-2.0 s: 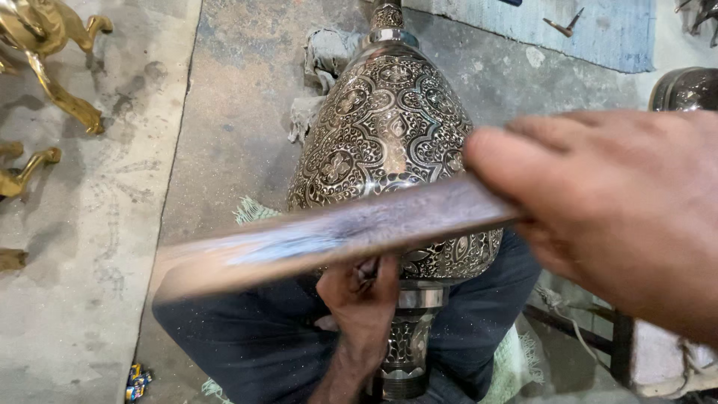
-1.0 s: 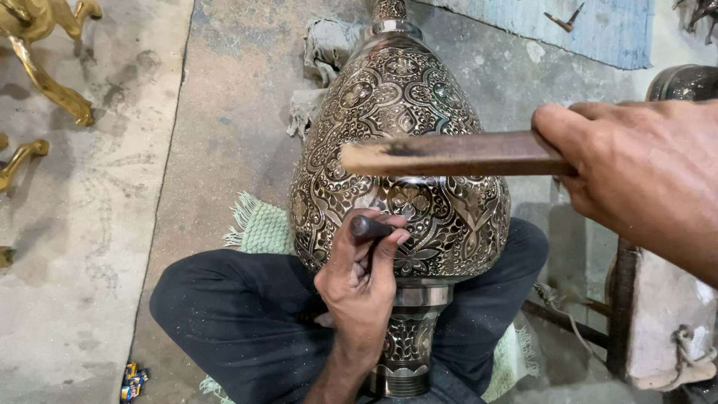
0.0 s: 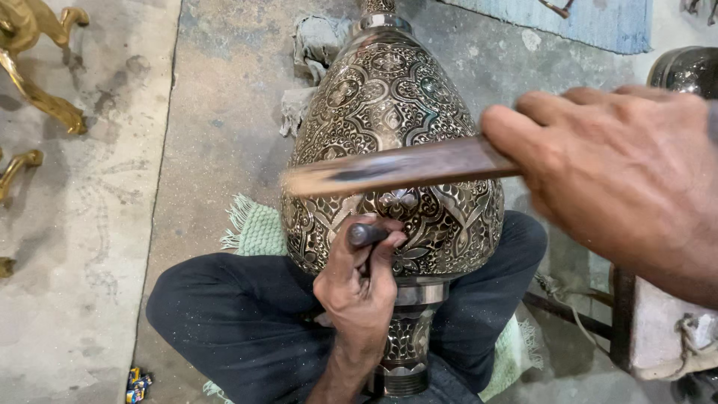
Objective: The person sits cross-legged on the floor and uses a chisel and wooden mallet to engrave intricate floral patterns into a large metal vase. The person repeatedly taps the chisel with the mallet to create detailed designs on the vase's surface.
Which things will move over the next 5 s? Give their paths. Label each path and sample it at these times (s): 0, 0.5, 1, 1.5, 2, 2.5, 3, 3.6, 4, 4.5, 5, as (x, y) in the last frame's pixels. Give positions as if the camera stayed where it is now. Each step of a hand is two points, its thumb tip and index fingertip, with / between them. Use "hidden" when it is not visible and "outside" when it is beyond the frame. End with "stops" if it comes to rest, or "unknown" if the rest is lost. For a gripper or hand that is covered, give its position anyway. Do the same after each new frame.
flat wooden mallet stick: (421, 164) (410, 201) (372, 204) (350, 225) (379, 226) (470, 148) (500, 176) (516, 154) (445, 135) (504, 168) (514, 254)
dark metal chisel: (369, 235) hidden hidden hidden hidden (316, 241) (322, 199) (334, 207) (313, 224) (348, 190) (477, 242)
left hand: (389, 236)/(375, 214) (376, 243)/(367, 222) (377, 242)/(373, 234) (373, 244)/(379, 230) (377, 244)/(373, 229) (348, 241)/(321, 224) (342, 214)/(328, 184) (360, 217)/(338, 193) (334, 222)/(309, 201) (364, 222)/(361, 178) (437, 232)/(478, 230)
right hand: (527, 174)/(522, 137) (511, 168)/(519, 160) (527, 186)/(506, 165) (508, 167)/(490, 164) (494, 170)/(496, 156) (542, 182)/(559, 154) (548, 244)/(568, 210) (586, 210)/(579, 175) (538, 163)/(517, 122) (542, 248)/(559, 205) (521, 316)/(544, 278)

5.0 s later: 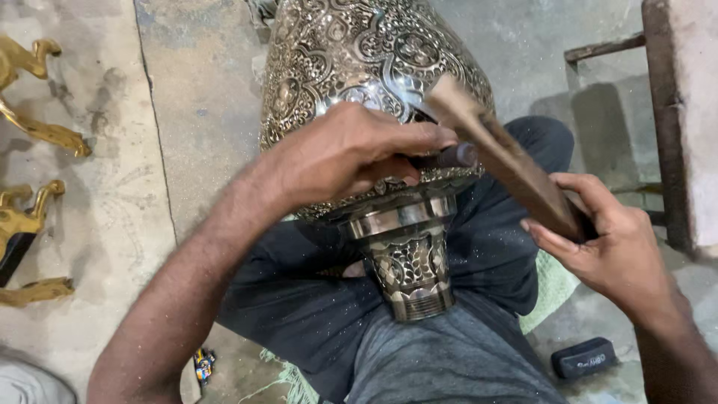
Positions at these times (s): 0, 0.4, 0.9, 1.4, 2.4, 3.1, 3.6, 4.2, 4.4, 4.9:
flat wooden mallet stick: (510, 163) (554, 154) (577, 172) (505, 162) (627, 149) (506, 147) (586, 147) (525, 125) (518, 137) (482, 75)
dark metal chisel: (447, 158) (448, 153) (445, 161) (449, 145) (451, 155) (446, 161) (452, 165) (429, 127) (342, 131) (356, 173)
left hand: (402, 160)/(443, 145) (411, 162)/(460, 136) (411, 169)/(456, 143) (413, 153)/(456, 129) (409, 150)/(455, 137) (400, 150)/(441, 144) (399, 150)/(455, 140) (411, 149)/(440, 127) (367, 137)/(352, 109) (384, 172)/(355, 153)
right hand: (530, 228)/(551, 180) (534, 211)/(572, 180) (528, 217)/(557, 205) (527, 227)/(540, 203) (537, 207)/(549, 193) (543, 204)/(556, 181) (539, 203)/(551, 188) (543, 199)/(566, 184) (549, 206)/(572, 180) (597, 78)/(572, 48)

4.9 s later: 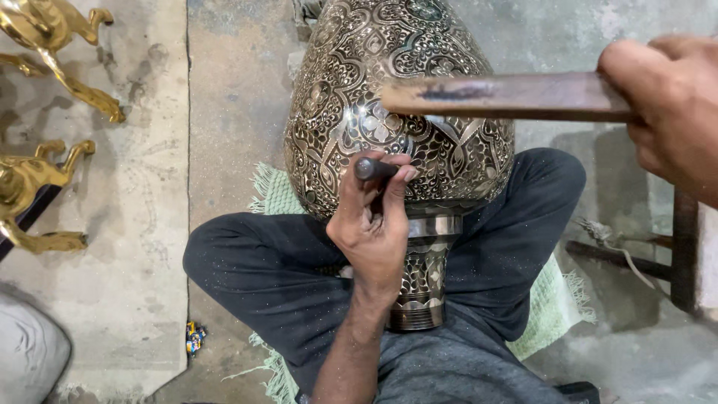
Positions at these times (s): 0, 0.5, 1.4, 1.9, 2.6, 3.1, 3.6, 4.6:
flat wooden mallet stick: (516, 97) (456, 141) (488, 126) (495, 107) (189, 159) (304, 177) (268, 200) (313, 195)
dark metal chisel: (378, 169) (382, 183) (312, 135) (320, 175) (331, 201) (343, 208) (344, 214) (342, 224)
left hand: (404, 174)/(381, 150) (400, 180)/(389, 169) (337, 154)/(326, 121) (349, 171)/(325, 155) (354, 182)/(324, 168) (359, 185)/(352, 189) (360, 180)/(361, 189) (359, 196)/(355, 192)
right hand: (631, 117)/(610, 84) (550, 111)/(515, 76) (553, 186)/(560, 144) (598, 124)/(584, 92) (377, 136)/(343, 86) (397, 131)/(397, 101) (413, 140)/(410, 113) (415, 141)/(417, 118)

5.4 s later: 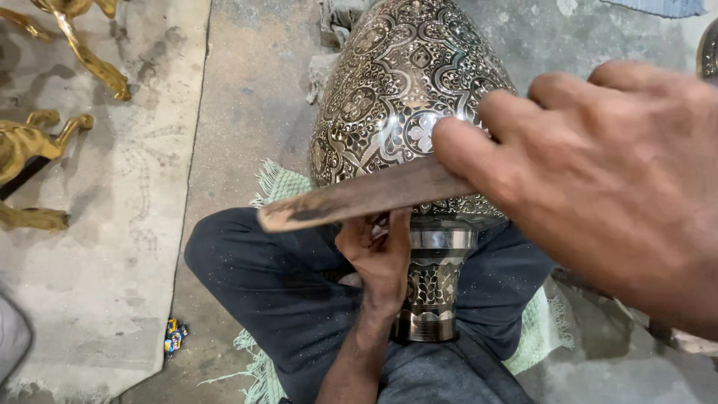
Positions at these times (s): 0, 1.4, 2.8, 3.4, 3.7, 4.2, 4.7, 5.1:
flat wooden mallet stick: (381, 191) (539, 201) (534, 189) (597, 161) (553, 185) (542, 161) (597, 145) (570, 154)
dark metal chisel: (379, 222) (464, 169) (518, 123) (521, 158) (516, 158) (515, 158) stops
left hand: (397, 208)/(393, 210) (426, 172)/(469, 159) (500, 156)/(533, 109) (491, 170)/(534, 141) (497, 166)/(525, 149) (495, 167)/(523, 147) (491, 166)/(518, 146) (485, 172)/(501, 158)
right hand: (495, 163)/(478, 134) (577, 272)/(595, 231) (543, 261)/(565, 237) (570, 210)/(586, 196) (573, 219)/(586, 196) (572, 210)/(587, 163) (589, 200)/(608, 163) (583, 209)/(602, 162)

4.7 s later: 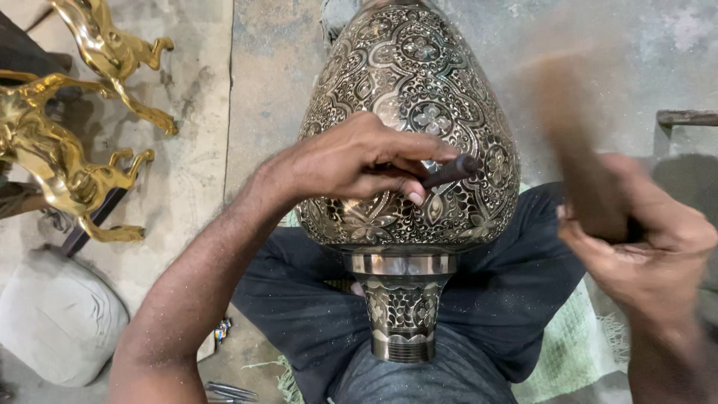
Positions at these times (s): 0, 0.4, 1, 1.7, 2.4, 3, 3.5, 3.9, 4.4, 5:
flat wooden mallet stick: (574, 146) (542, 158) (524, 159) (501, 124) (480, 144) (481, 142) (494, 157) (503, 132) (525, 114) (486, 117)
dark metal chisel: (449, 173) (447, 172) (438, 163) (432, 164) (429, 174) (429, 169) (429, 170) (431, 163) (426, 162) (427, 167)
left hand: (421, 184)/(451, 160) (417, 190)/(438, 173) (416, 186)/(443, 155) (410, 180)/(431, 151) (406, 187)/(420, 172) (408, 185)/(433, 161) (415, 180)/(437, 163) (409, 181)/(438, 149) (405, 174)/(430, 148) (400, 180)/(421, 166)
right hand: (565, 217)/(589, 168) (561, 226)/(583, 167) (570, 228)/(588, 203) (571, 180)/(580, 167) (584, 167)/(577, 148) (568, 166)/(572, 163) (562, 202)/(570, 189) (558, 183)/(571, 159) (572, 181)/(584, 165) (566, 172)/(568, 164)

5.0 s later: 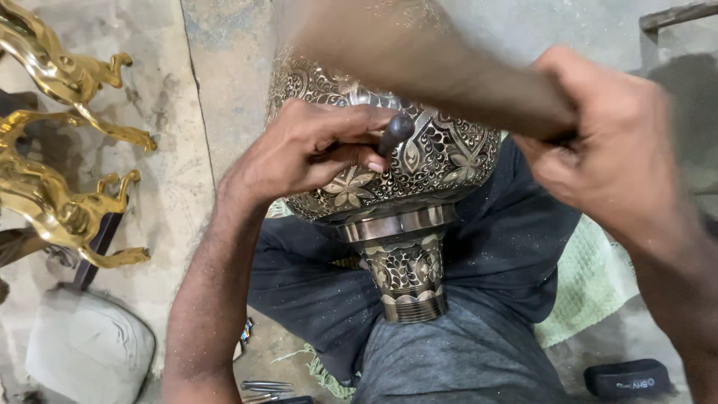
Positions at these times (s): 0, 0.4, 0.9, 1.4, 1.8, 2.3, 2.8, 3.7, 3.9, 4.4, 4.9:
flat wooden mallet stick: (438, 67) (422, 111) (504, 72) (503, 103) (494, 107) (471, 85) (456, 75) (506, 46) (462, 92) (570, 9) (483, 70)
dark metal chisel: (394, 135) (387, 148) (395, 143) (339, 72) (404, 125) (405, 115) (402, 120) (398, 124) (399, 133) (413, 113) (412, 121)
left hand: (370, 154)/(387, 134) (371, 155)/(388, 132) (374, 161)/(399, 128) (356, 118)/(351, 60) (388, 148)/(401, 107) (392, 144)/(401, 101) (396, 147)/(400, 96) (388, 146)/(401, 113) (387, 148)/(402, 119) (394, 140)/(409, 91) (397, 148)/(415, 108)
right hand: (532, 106)/(530, 96) (538, 104)/(530, 97) (523, 128)/(533, 106) (544, 161)/(564, 143) (566, 145)/(563, 112) (556, 115)/(557, 91) (547, 92)/(549, 73) (557, 93)/(548, 70) (563, 92)/(548, 67) (547, 85)/(564, 72) (529, 128)/(536, 93)

